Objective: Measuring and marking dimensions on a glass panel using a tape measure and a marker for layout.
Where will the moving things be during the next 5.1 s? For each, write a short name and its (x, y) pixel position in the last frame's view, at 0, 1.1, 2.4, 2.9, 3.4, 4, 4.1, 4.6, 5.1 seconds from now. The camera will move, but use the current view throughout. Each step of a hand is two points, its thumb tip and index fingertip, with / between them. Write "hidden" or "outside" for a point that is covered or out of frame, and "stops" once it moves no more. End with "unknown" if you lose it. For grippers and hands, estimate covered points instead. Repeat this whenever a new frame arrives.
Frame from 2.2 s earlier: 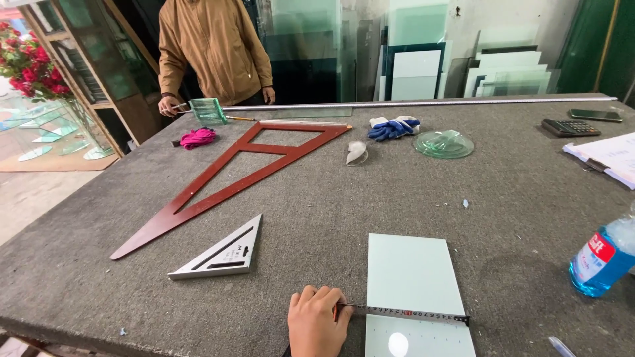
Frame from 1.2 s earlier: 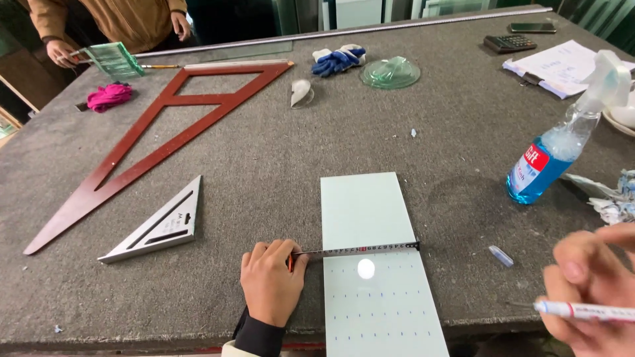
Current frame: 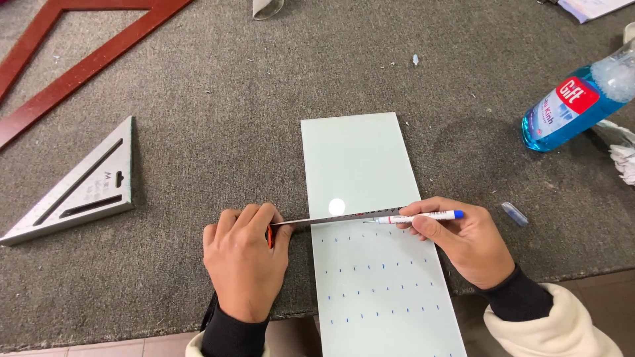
white marker with blue end: (419, 217) (415, 218) (402, 218) (401, 218) (401, 218) (401, 218) (402, 218) (389, 216) (388, 218)
right hand: (415, 219)/(402, 215) (410, 221)/(397, 217) (401, 219)/(386, 217) (400, 219)/(386, 218) (401, 219)/(384, 218) (401, 219)/(385, 216) (402, 219)/(385, 216) (392, 220)/(377, 216) (389, 222)/(375, 219)

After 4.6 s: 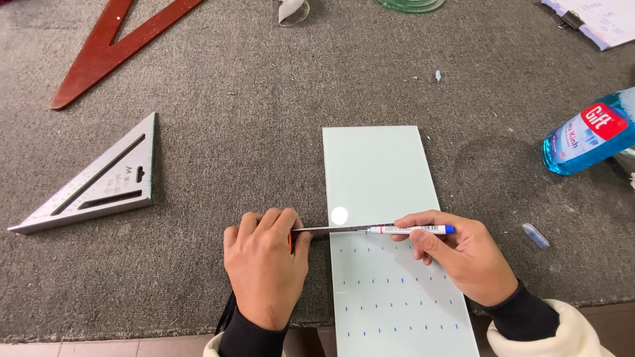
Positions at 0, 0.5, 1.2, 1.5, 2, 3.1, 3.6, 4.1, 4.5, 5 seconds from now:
white marker with blue end: (411, 229) (408, 231) (408, 232) (404, 231) (396, 233) (396, 233) (534, 211) (549, 221) (545, 222) (555, 233)
right hand: (414, 233)/(397, 228) (410, 235)/(395, 231) (410, 234)/(395, 234) (406, 234)/(391, 231) (397, 238)/(382, 232) (398, 237)/(382, 232) (559, 206)/(527, 206) (572, 213)/(545, 216) (566, 214)/(540, 217) (578, 228)/(550, 227)

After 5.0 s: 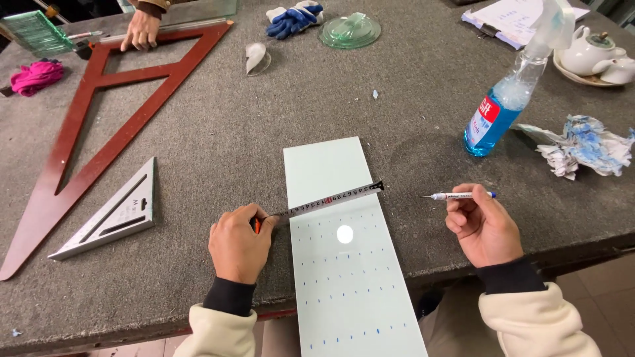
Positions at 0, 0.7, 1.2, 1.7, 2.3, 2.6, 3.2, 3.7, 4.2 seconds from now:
white marker with blue end: (462, 195) (445, 192) (423, 171) (421, 174) (413, 180) stops
left hand: (274, 218)/(263, 230) (272, 216)/(264, 222) stops
right hand: (477, 188)/(457, 191) (458, 183)/(438, 188) (422, 166)/(414, 174) (421, 169)/(410, 175) (414, 175)/(403, 182) stops

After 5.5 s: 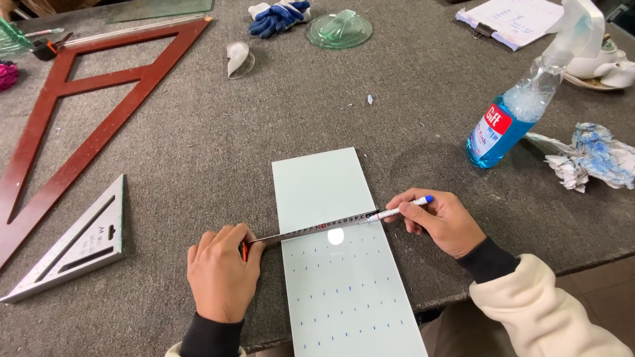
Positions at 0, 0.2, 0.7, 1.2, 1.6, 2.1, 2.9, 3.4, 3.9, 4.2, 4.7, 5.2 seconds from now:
white marker with blue end: (401, 208) (400, 209) (400, 210) (401, 208) (396, 206) (391, 212) (392, 211) (379, 213) (378, 214) (378, 214) (379, 214) (371, 216)
right hand: (401, 205)/(390, 212) (401, 205)/(389, 212) (402, 204)/(390, 212) (402, 203)/(391, 210) (396, 202)/(387, 208) (391, 210)/(380, 213) (393, 207)/(382, 213) (381, 210)/(373, 215) (381, 210)/(373, 216) (380, 211)/(373, 217) (383, 211)/(374, 216) (375, 215)/(366, 217)

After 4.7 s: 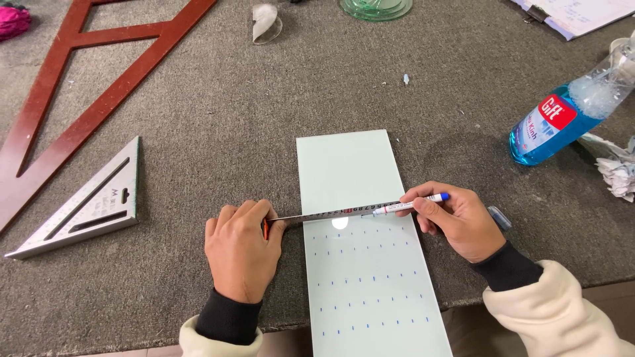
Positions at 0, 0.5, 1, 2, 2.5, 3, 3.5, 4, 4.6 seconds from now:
white marker with blue end: (411, 204) (401, 206) (397, 209) (395, 205) (386, 211) (385, 211) (388, 208) (373, 209) (372, 211)
right hand: (415, 202)/(404, 206) (406, 206)/(394, 207) (401, 209)/(390, 209) (402, 203)/(388, 204) (391, 211)/(379, 212) (390, 212)/(378, 212) (393, 208)/(380, 207) (378, 209)/(366, 208) (376, 212)/(365, 210)

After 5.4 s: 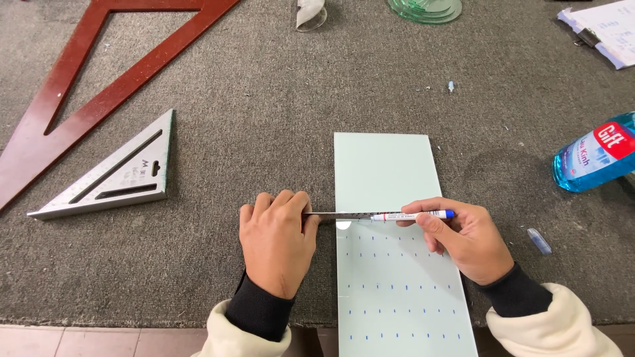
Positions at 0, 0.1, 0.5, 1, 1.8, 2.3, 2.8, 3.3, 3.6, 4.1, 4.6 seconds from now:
orange and black tape measure: (304, 221) (304, 221) (304, 221) (303, 221) (305, 221) (299, 220) (310, 193) (303, 195) (305, 196) (303, 198) (301, 200)
white marker with blue end: (413, 215) (410, 216) (399, 218) (397, 218) (516, 213) (552, 232) (552, 234) (550, 226) (538, 191) (492, 191) (497, 191)
left hand: (315, 215)/(303, 219) (316, 216)/(304, 220) (316, 215)/(303, 220) (316, 215)/(303, 220) (316, 216)/(304, 222) (313, 219)/(302, 227) (325, 193)/(310, 202) (315, 194)/(303, 202) (318, 195)/(305, 201) stops
right hand: (419, 216)/(404, 214) (417, 216)/(401, 214) (404, 221)/(390, 217) (404, 220)/(390, 217) (544, 209)/(513, 208) (584, 225)/(548, 228) (580, 227)/(547, 227) (581, 220)/(544, 217) (553, 184)/(529, 188) (493, 184)/(484, 192) (497, 184)/(485, 192)

